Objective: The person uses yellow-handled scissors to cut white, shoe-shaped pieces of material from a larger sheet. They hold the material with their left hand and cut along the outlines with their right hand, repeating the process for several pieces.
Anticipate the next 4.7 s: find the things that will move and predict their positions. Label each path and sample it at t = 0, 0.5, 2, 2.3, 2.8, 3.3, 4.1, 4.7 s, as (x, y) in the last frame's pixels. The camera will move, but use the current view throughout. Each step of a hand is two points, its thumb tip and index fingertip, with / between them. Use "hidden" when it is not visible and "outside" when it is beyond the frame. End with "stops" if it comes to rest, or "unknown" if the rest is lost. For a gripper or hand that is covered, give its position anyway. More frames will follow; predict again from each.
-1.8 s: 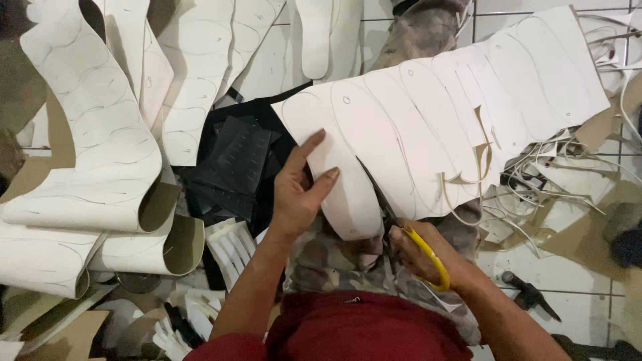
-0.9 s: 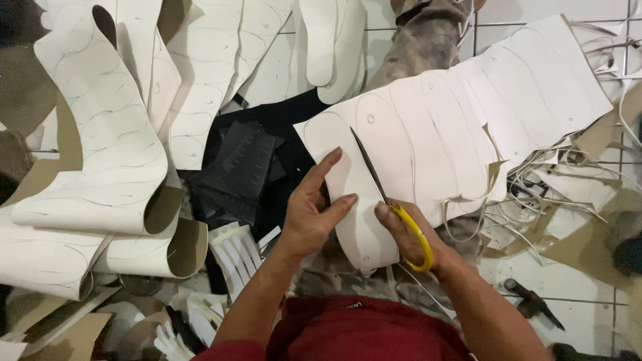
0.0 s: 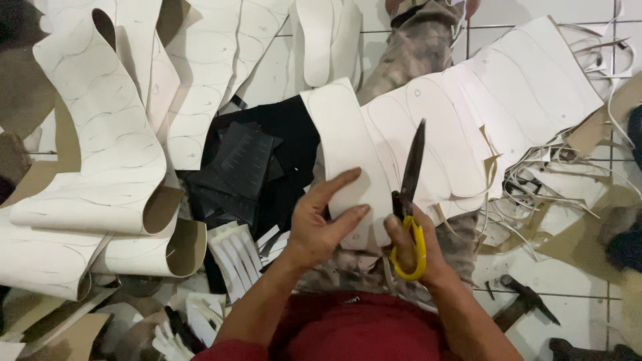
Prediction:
yellow-handled scissors: (406, 211) (400, 246) (403, 242) (402, 241) (404, 234) stops
white shoe-shaped piece: (351, 164) (309, 132) (310, 134) (313, 133) (327, 138) (334, 140) (349, 149) (360, 172)
left hand: (366, 208)/(355, 167) (348, 175)/(317, 136) (349, 180)/(318, 141) (352, 184)/(326, 148) (359, 191)/(332, 151) (359, 196)/(336, 150) (368, 205)/(353, 158) (369, 194)/(358, 145)
right hand: (388, 217)/(378, 213) (389, 254)/(375, 248) (394, 248)/(401, 257) (391, 250)/(391, 255) (398, 239)/(385, 239) (398, 248)/(378, 234) (404, 233)/(395, 243) (400, 245)/(385, 224)

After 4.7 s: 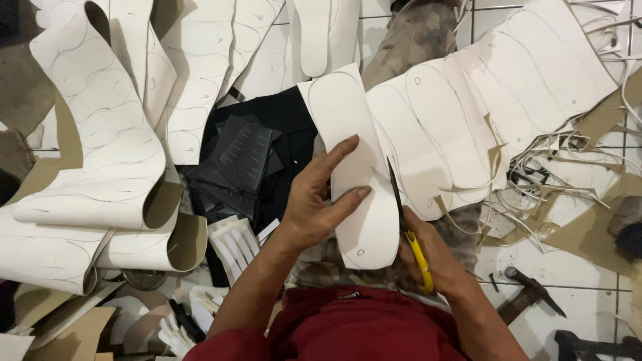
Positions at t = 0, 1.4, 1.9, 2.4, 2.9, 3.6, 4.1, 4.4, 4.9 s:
yellow-handled scissors: (406, 230) (405, 232) (409, 221) (415, 211) (420, 211) (426, 219) (430, 217) (409, 213) (408, 206)
white shoe-shaped piece: (354, 165) (363, 195) (376, 213) (380, 219) (372, 222) (346, 227) (349, 204) (341, 156) (326, 178)
left hand: (364, 188)/(351, 137) (361, 178)/(350, 132) (375, 198)/(366, 151) (383, 205)/(384, 164) (377, 206)/(382, 165) (357, 208)/(378, 175) (313, 166)/(342, 124) (368, 198)/(372, 153) (384, 179)/(387, 168)
right hand: (398, 239)/(384, 217) (384, 251)/(392, 243) (391, 221)/(370, 224) (400, 219)/(387, 195) (411, 217)/(404, 222) (418, 229)/(423, 226) (422, 223)/(428, 236) (398, 220)/(396, 227) (400, 210)/(385, 215)

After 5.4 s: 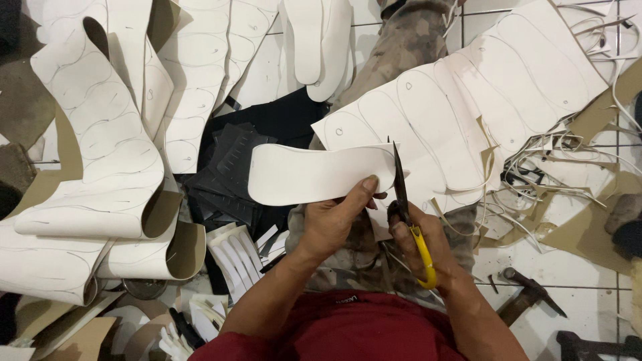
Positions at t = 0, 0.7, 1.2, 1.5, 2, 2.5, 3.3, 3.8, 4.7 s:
yellow-handled scissors: (406, 217) (416, 219) (402, 214) (407, 215) (408, 224) (409, 231) (403, 233) (411, 230) (416, 257)
white shoe-shaped piece: (321, 173) (313, 134) (315, 125) (331, 135) (334, 129) (336, 131) (337, 133) (356, 147) (351, 164)
left hand: (376, 183)/(377, 184) (365, 175)/(350, 154) (372, 179)/(350, 152) (368, 182)/(345, 147) (358, 187)/(345, 145) (355, 189)/(348, 146) (357, 192)/(348, 144) (366, 191)/(358, 140) (351, 169)/(336, 126)
right hand: (397, 222)/(390, 233) (411, 224)/(407, 236) (393, 223)/(382, 224) (401, 219)/(391, 228) (402, 225)/(396, 236) (396, 235)/(398, 246) (397, 234)/(390, 243) (394, 238)/(376, 222) (409, 254)/(394, 237)

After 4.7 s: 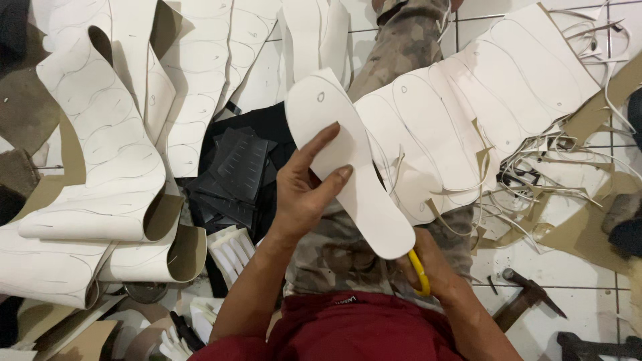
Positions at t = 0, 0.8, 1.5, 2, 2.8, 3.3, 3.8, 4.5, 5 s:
yellow-handled scissors: (413, 257) (400, 230) (406, 218) (406, 223) (415, 213) (421, 215) (424, 223) (430, 205) (441, 187)
white shoe-shaped piece: (347, 163) (353, 185) (364, 196) (362, 201) (369, 217) (356, 220) (338, 221) (336, 236) (352, 188)
left hand: (347, 168)/(332, 126) (350, 173)/(335, 135) (369, 193)/(359, 151) (372, 191)/(362, 151) (379, 210)/(383, 173) (368, 212)/(377, 175) (351, 213)/(368, 180) (354, 228)/(359, 160) (385, 217)/(380, 188)
right hand: (407, 253)/(392, 237) (387, 233)/(373, 227) (395, 221)/(385, 233) (398, 231)/(393, 239) (401, 216)/(386, 199) (412, 220)/(409, 228) (418, 228)/(419, 233) (416, 222)/(409, 234) (404, 186)/(405, 193)

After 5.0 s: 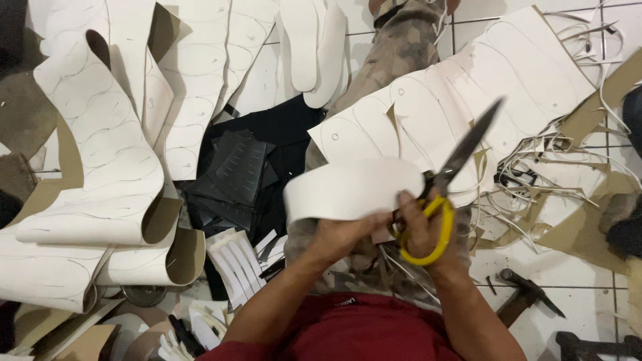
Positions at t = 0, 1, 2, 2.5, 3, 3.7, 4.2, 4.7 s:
yellow-handled scissors: (439, 189) (405, 215) (413, 222) (419, 228) (418, 222) (420, 227) (414, 230) (412, 231)
white shoe-shaped piece: (351, 191) (306, 190) (293, 179) (287, 171) (296, 171) (296, 164) (300, 166) (303, 167)
left hand: (384, 219)/(379, 190) (370, 205)/(376, 178) (362, 192)/(358, 168) (358, 191)/(359, 176) (323, 183)/(353, 184) (352, 207)/(357, 184) (351, 211)/(356, 189) (354, 213)/(358, 190)
right hand: (403, 189)/(404, 195) (396, 225)/(383, 215) (401, 226)/(400, 236) (412, 234)/(418, 238) (408, 228)/(409, 230) (414, 235)/(423, 243) (403, 239)/(412, 239) (403, 239)/(407, 241)

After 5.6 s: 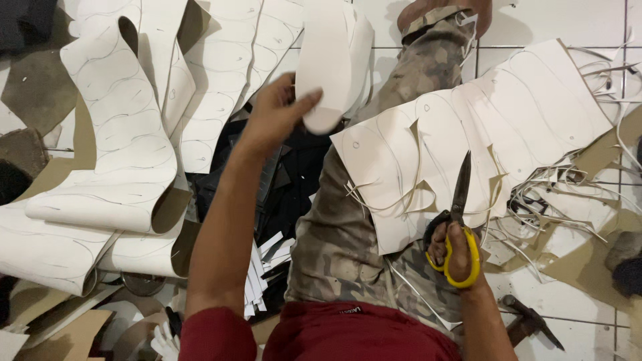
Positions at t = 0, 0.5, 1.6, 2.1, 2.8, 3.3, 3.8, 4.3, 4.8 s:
yellow-handled scissors: (455, 223) (459, 226) (422, 260) (414, 270) (410, 272) (407, 261) (401, 252) (403, 239) (408, 228)
large white sheet with traced sole outlines: (473, 142) (484, 143) (456, 133) (448, 141) (446, 149) (444, 150) stops
white shoe-shaped piece: (325, 62) (357, 59) stops
left hand: (321, 97)/(306, 84) (381, 177)/(393, 161) (383, 177)/(374, 139) (368, 180)/(363, 150) (369, 203)/(361, 165) (359, 191)/(359, 170) (353, 193)/(351, 154) (362, 198)/(349, 156) (356, 195)/(340, 146)
right hand: (453, 224)/(435, 239) (452, 225)/(433, 237) (422, 274)/(403, 274) (409, 275)/(418, 292) (396, 264)/(398, 281) (401, 262)/(395, 294) (402, 261)/(379, 278) (400, 237)/(387, 262) (409, 233)/(398, 249)

